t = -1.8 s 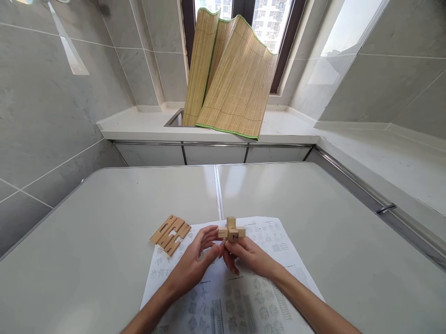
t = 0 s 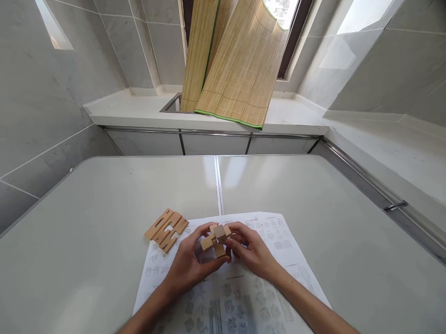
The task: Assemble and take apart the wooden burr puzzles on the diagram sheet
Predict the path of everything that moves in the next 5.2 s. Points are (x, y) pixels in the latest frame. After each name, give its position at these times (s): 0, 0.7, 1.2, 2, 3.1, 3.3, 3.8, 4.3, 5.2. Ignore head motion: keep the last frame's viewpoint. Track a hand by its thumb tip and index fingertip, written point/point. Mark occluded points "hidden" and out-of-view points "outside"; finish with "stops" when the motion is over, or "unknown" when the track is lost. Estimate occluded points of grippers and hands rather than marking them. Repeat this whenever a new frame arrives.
pale notched puzzle block marked 1: (216, 242) (207, 235) (207, 236) (191, 228) hidden hidden hidden (184, 245) (184, 245)
pale notched puzzle block: (215, 238) (215, 229) (205, 232) (190, 238) stops
pale notched puzzle block marked 3: (220, 233) (226, 223) (222, 227) (220, 227) (206, 243) (203, 242) (200, 236) (196, 231) (196, 231)
left hand: (227, 256)/(221, 229) (211, 243)/(208, 226) (208, 239)/(210, 234) (191, 229)/(186, 234) (214, 252)/(216, 232) (204, 246)/(213, 233) (208, 247)/(218, 237) (224, 269)/(232, 267) (225, 271)/(231, 270)
right hand: (225, 240)/(221, 235) (229, 228)/(225, 225) (225, 233)/(221, 230) (227, 237)/(230, 240) (218, 252)/(213, 250) (220, 250)/(214, 249) (225, 247)/(216, 250) (232, 254)/(217, 252) (233, 255)/(218, 253)

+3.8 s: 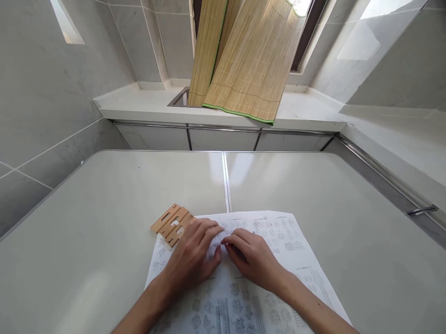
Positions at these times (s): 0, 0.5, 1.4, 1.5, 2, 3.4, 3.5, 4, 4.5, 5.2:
flat brown slat with oval slot: (164, 218) (164, 218) (164, 218) (164, 218) (164, 218) (167, 215) (167, 216) (168, 218) (175, 213) (250, 227)
flat brown notched slat: (173, 224) (173, 224) (173, 224) (173, 224) (173, 224) (175, 219) (175, 218) (176, 218) (183, 210) (260, 225)
flat brown notched slat: (180, 229) (180, 229) (180, 229) (180, 229) (180, 229) (182, 229) (181, 229) (180, 228) (188, 224) (284, 239)
left hand: (215, 244)/(226, 233) (232, 267)/(240, 265) (232, 269)/(239, 268) (232, 268)/(239, 267) (207, 240)/(211, 233) (172, 225)/(161, 228) (172, 226)/(161, 228) (168, 230)/(161, 234) (177, 225)/(167, 230) (253, 223)/(241, 223)
right hand: (232, 244)/(223, 247) (239, 252)/(224, 249) (240, 253)/(225, 250) (240, 252)/(225, 250) (231, 246)/(225, 250) (230, 244)/(226, 249) (230, 244)/(226, 250) (230, 245)/(226, 251) (229, 244)/(225, 246) (256, 208)/(240, 211)

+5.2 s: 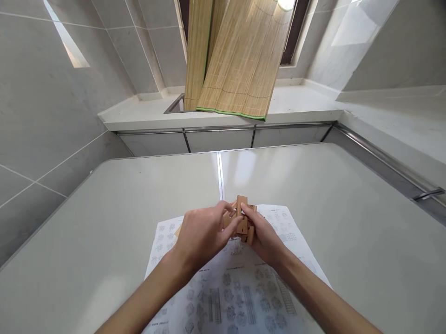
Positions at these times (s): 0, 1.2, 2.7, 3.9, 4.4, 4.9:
flat brown slat with oval slot: (236, 221) (224, 228) (225, 230) (225, 221) (224, 216) (209, 206)
flat brown notched slat: (242, 218) (241, 222) (247, 225) (242, 220) (241, 219) (220, 219)
flat brown notched slat: (249, 226) (234, 216) (234, 230) (236, 235) (228, 238) hidden
left hand: (237, 217)/(228, 217) (223, 229)/(225, 241) (224, 232)/(226, 241) (226, 239)/(227, 221) (226, 238)/(226, 220) (203, 221)/(207, 204)
right hand: (241, 203)/(228, 207) (242, 200)/(230, 203) (245, 202)/(239, 211) (243, 207)/(246, 217) (242, 209)/(246, 218) (225, 219)/(229, 238)

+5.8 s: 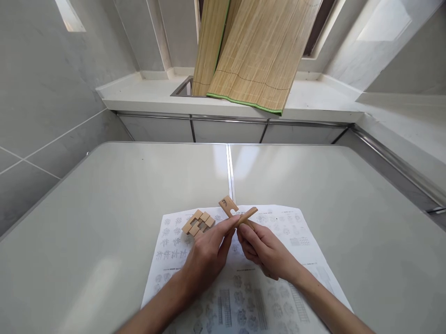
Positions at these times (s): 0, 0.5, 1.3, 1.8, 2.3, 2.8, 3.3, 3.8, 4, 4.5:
flat brown slat with oval slot: (243, 218) (239, 219) (234, 217) (235, 216) (236, 220) (234, 220) (235, 223) (236, 227) (236, 228) (236, 234)
flat brown notched slat: (234, 212) (233, 216) (233, 219) (233, 219) (232, 220) (233, 218) (236, 221) (235, 226) (234, 227) (235, 229)
flat brown notched slat: hidden hidden (266, 220) (271, 226) (269, 215) (251, 210) (246, 214) (237, 223) (236, 225) (232, 234)
left hand: (230, 234)/(241, 217) (226, 232)/(238, 217) (231, 230)/(235, 218) (229, 230)/(235, 218) (242, 239)/(235, 218) (241, 238)/(234, 218) (243, 242)/(237, 220) (228, 229)/(224, 204) (228, 229)/(225, 204) (236, 243)/(225, 207)
right hand: (241, 223)/(246, 243) (236, 230)/(245, 248) (264, 207)/(263, 191) (264, 198)/(263, 205) (274, 194)/(260, 200) (258, 206)/(254, 216) (255, 208)/(250, 221) (248, 219)/(244, 226) (246, 221)/(243, 228) (240, 229)/(239, 230)

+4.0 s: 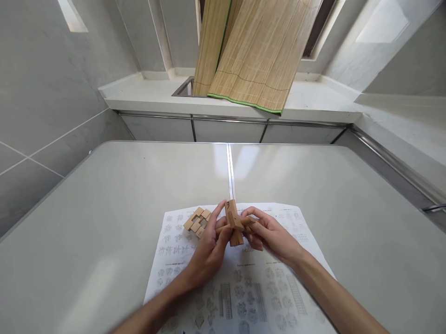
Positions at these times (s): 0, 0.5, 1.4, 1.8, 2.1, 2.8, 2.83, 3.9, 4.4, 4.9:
pale notched puzzle block marked 1: (194, 228) (194, 228) (194, 228) (194, 228) (194, 228) (194, 228) (194, 228) (207, 230) (206, 230) (210, 230)
pale notched puzzle block: (199, 221) (199, 221) (199, 221) (199, 221) (199, 221) (199, 221) (199, 221) (213, 224) (212, 223) (215, 221)
pale notched puzzle block marked 3: (204, 213) (204, 213) (204, 213) (204, 213) (204, 213) (204, 213) (204, 213) (221, 231) (222, 231) (225, 231)
flat brown slat with oval slot: (236, 224) (236, 230) (241, 227) (268, 197) (284, 194) (285, 200) (284, 199) (289, 198) stops
flat brown notched slat: (234, 223) (235, 225) (242, 230) (269, 198) (284, 194) (285, 200) (284, 199) (289, 198) stops
flat brown notched slat: (236, 221) (232, 230) (233, 230) (271, 193) (284, 192) (285, 200) (284, 199) (286, 194) stops
left hand: (229, 224)/(225, 201) (236, 237)/(226, 203) (241, 237)/(232, 210) (246, 238)/(239, 209) (243, 244)/(246, 223) (191, 208)/(197, 204) (190, 208)/(196, 205) (214, 243)/(210, 215) (215, 244)/(211, 216) (219, 246)/(214, 217)
right hand: (245, 217)/(243, 223) (240, 225)/(239, 226) (246, 218)/(246, 222) (278, 188)/(275, 196) (300, 184)/(293, 193) (294, 188)/(290, 198) (294, 188)/(290, 198) (251, 215)/(244, 210) (264, 203)/(262, 200) (230, 249)/(225, 214)

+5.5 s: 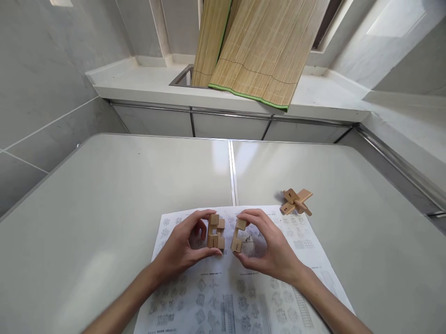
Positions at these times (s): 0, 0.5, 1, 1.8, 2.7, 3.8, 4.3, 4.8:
pale notched puzzle block marked 1: (213, 232) (221, 241) (222, 244) (227, 251) (228, 254) (210, 222) stops
pale notched puzzle block marked 3: (238, 236) (248, 245) (238, 229) (230, 247) (228, 243) (209, 216) stops
left hand: (222, 251)/(215, 216) (231, 267)/(224, 224) (234, 267)/(226, 223) (238, 280)/(232, 228) (236, 283)/(231, 234) (219, 236)/(209, 208) (219, 237)/(209, 209) (220, 240)/(210, 211)
right hand: (241, 251)/(237, 219) (234, 253)/(249, 248) (248, 236)/(238, 228) (237, 258)/(239, 251) (238, 247)/(234, 239) (229, 259)/(216, 239) (229, 257)/(222, 248) (233, 248)/(226, 235)

